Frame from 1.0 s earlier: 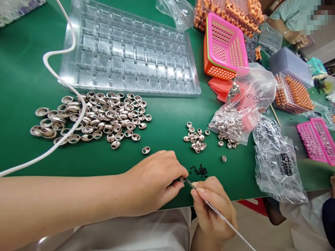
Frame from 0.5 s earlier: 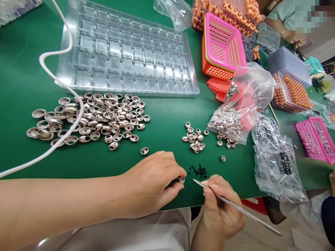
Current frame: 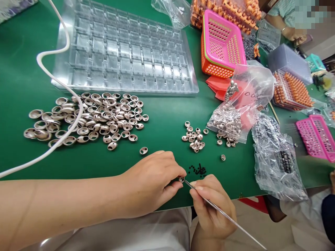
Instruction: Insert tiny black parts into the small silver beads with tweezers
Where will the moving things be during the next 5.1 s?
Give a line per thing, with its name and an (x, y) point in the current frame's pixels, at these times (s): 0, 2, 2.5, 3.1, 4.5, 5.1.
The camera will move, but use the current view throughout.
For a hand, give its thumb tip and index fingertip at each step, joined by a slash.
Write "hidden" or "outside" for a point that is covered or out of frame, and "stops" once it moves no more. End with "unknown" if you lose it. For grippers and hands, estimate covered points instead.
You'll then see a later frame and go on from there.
metal tweezers: (224, 213) (239, 208) (229, 185) (247, 214) (215, 187) (213, 187)
left hand: (180, 181)/(185, 181) (181, 178)/(185, 179) (178, 174)/(181, 175) (179, 176)/(181, 175) (179, 179)/(179, 177) (179, 178)/(178, 178)
right hand: (197, 192)/(197, 191) (220, 198)/(214, 187) (223, 187)/(265, 173) (255, 216)/(221, 194) (225, 178)/(206, 174) (220, 176)/(203, 173)

